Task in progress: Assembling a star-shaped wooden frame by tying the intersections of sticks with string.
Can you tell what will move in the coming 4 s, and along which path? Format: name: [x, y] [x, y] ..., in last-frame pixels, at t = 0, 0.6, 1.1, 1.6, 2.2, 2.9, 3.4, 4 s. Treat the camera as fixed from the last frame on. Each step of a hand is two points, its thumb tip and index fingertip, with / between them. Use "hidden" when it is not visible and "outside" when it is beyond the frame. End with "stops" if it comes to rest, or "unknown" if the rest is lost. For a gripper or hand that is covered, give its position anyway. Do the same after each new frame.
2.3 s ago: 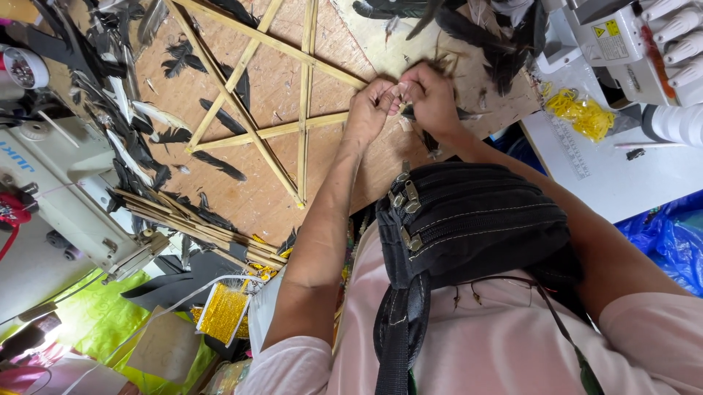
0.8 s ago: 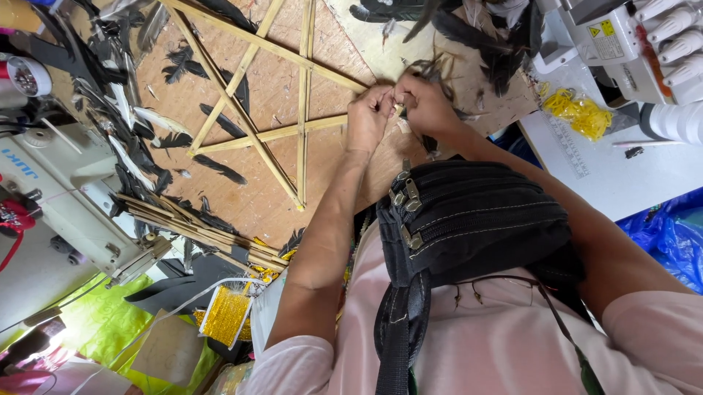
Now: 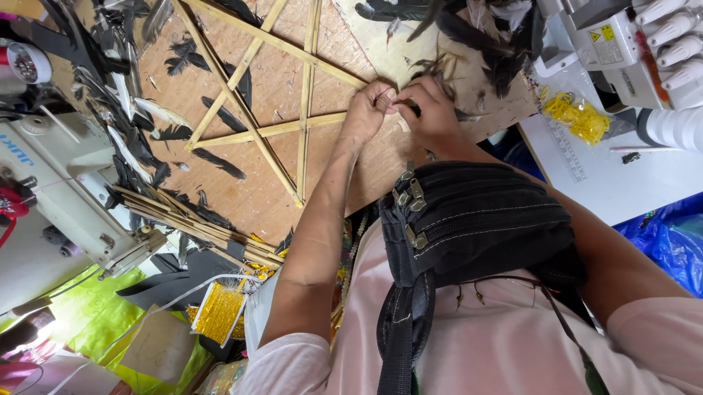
left hand: [391, 93]/[396, 99] [391, 99]/[393, 95] [390, 95]/[393, 100] [362, 130]/[380, 118] [370, 143]/[385, 120] [352, 111]/[363, 109] [394, 122]/[390, 120] [349, 158]/[335, 141]
right hand: [396, 103]/[401, 97] [536, 10]/[534, 13] [407, 92]/[402, 109] [427, 74]/[404, 71] [413, 56]/[408, 66] [388, 42]/[396, 47] [389, 114]/[392, 115] [308, 130]/[310, 140]

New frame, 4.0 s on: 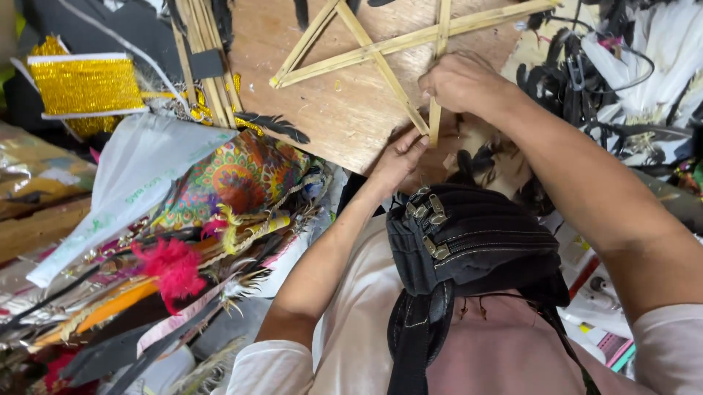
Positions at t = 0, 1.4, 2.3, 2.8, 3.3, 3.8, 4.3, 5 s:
star-shaped bamboo stick frame: [393, 13] [392, 14] [392, 22] [395, 5] [396, 3] outside outside outside
left hand: [428, 143]/[426, 120] [437, 110]/[438, 108] [433, 85]/[435, 87] [434, 86]/[434, 89] [437, 92]/[441, 92] [447, 96]/[449, 98] [459, 98]/[461, 98] [474, 118]/[476, 114]
right hand: [438, 93]/[423, 99] [436, 124]/[444, 102] [456, 121]/[445, 93] [534, 118]/[554, 91] [457, 150]/[465, 162] [477, 116]/[485, 116] [483, 145]/[485, 135] [500, 113]/[486, 80]

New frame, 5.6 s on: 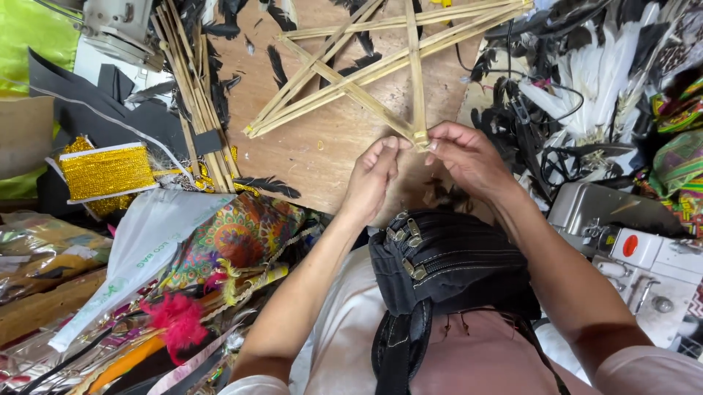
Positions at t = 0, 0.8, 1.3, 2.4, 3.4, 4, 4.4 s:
star-shaped bamboo stick frame: [371, 49] [356, 34] [360, 32] [325, 50] [329, 53] [335, 44] [346, 43]
thin tying string: [418, 146] [444, 106] [458, 95] [430, 78] [384, 99] [369, 123] [371, 128]
left hand: [398, 146]/[407, 147] [411, 70]/[410, 75] [445, 95]/[456, 66] [373, 119]/[392, 109] [368, 141]/[385, 147] [372, 130]/[383, 135] [372, 128]/[382, 132]
right hand: [430, 147]/[425, 140] [450, 113]/[451, 97] [464, 111]/[459, 99] [436, 34]/[436, 35] [383, 49]/[364, 58] [437, 48]/[445, 39] [394, 123]/[369, 104]

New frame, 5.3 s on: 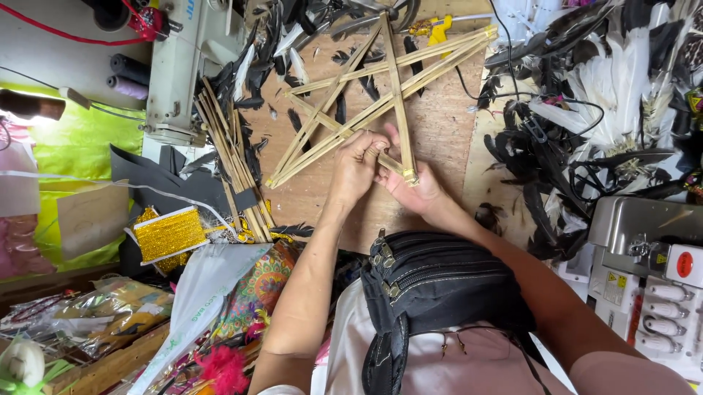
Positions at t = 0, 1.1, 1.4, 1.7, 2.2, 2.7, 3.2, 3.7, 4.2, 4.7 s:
star-shaped bamboo stick frame: [356, 99] [349, 88] [347, 86] [338, 83] [340, 97] [348, 97] [348, 99] [342, 109] [353, 111] [344, 120]
thin tying string: [373, 154] [370, 137] [378, 146] [393, 147] [429, 149] [449, 142] [452, 152] [438, 167] [426, 178] [400, 127]
left hand: [383, 141]/[389, 147] [377, 123]/[384, 128] [372, 115]/[379, 119] [352, 101]/[360, 103] [387, 87]/[398, 96] [426, 121]/[441, 109] [438, 131]/[418, 137] [428, 143]/[406, 158] [438, 155]/[426, 156] [417, 169]/[429, 148]
right hand: [394, 155]/[382, 124] [386, 137]/[382, 133] [395, 152]/[393, 159] [454, 141]/[443, 158] [490, 122]/[480, 147] [514, 117]/[495, 141] [472, 167]/[473, 193] [449, 212]/[450, 236] [453, 211]/[436, 235] [362, 95]/[378, 114]

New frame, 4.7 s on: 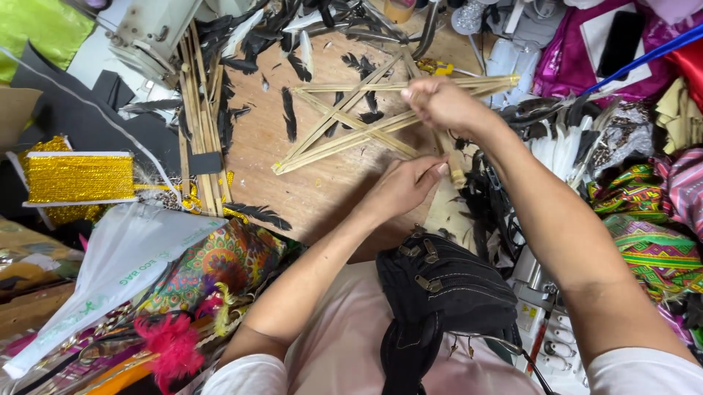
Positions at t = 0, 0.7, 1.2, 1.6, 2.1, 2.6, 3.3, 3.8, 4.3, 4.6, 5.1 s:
star-shaped bamboo stick frame: [387, 108] [389, 106] [395, 110] [383, 115] [413, 113] [412, 115] [406, 114] [409, 126] [423, 121] [432, 115] [412, 114]
thin tying string: [431, 132] hidden hidden hidden hidden hidden hidden [505, 158] [516, 162] [513, 143] [515, 105]
left hand: [445, 171]/[451, 157] [420, 180]/[424, 182] [412, 186]/[407, 193] [409, 189]/[401, 190] [443, 178]/[442, 178] [472, 169]/[475, 160] [476, 180]/[481, 170] [478, 191]/[476, 176] [504, 158]/[500, 142] [511, 131]/[507, 119] [498, 134]/[497, 118]
right hand: [404, 92]/[417, 113] [445, 151]/[443, 152] [413, 173]/[409, 148] [402, 185]/[397, 159] [449, 203]/[441, 209] [549, 184]/[536, 191] [506, 227]/[494, 228] [528, 92]/[527, 99] [535, 172]/[551, 164] [493, 183]/[463, 169] [512, 73]/[511, 71]

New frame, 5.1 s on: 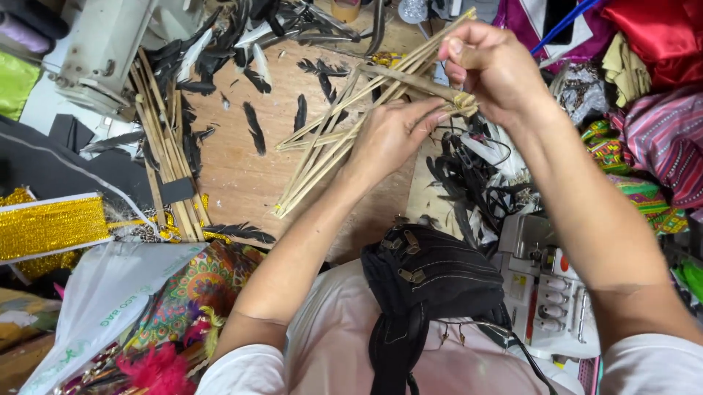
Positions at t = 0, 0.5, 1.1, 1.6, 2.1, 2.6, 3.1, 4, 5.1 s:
star-shaped bamboo stick frame: [362, 110] [365, 100] [387, 91] [403, 92] [395, 87] [394, 88] [384, 101] [392, 100] [406, 112]
thin tying string: [455, 86] [455, 68] [447, 60] [458, 68] [448, 79] [445, 97] [472, 95] [479, 118] [485, 139]
left hand: [445, 115]/[443, 100] [415, 106]/[414, 108] [441, 54]/[436, 54] [460, 64]/[457, 67] [454, 38]/[453, 46] [451, 42]/[450, 49] [469, 92]/[476, 94] [464, 118]/[482, 121] [485, 133]/[483, 137]
right hand: [446, 55]/[443, 54] [459, 36]/[462, 29] [453, 21]/[452, 15] [465, 34]/[466, 25] [427, 117]/[415, 111] [440, 131]/[438, 131] [475, 70]/[477, 81] [489, 129]/[501, 82] [485, 137]/[482, 138]

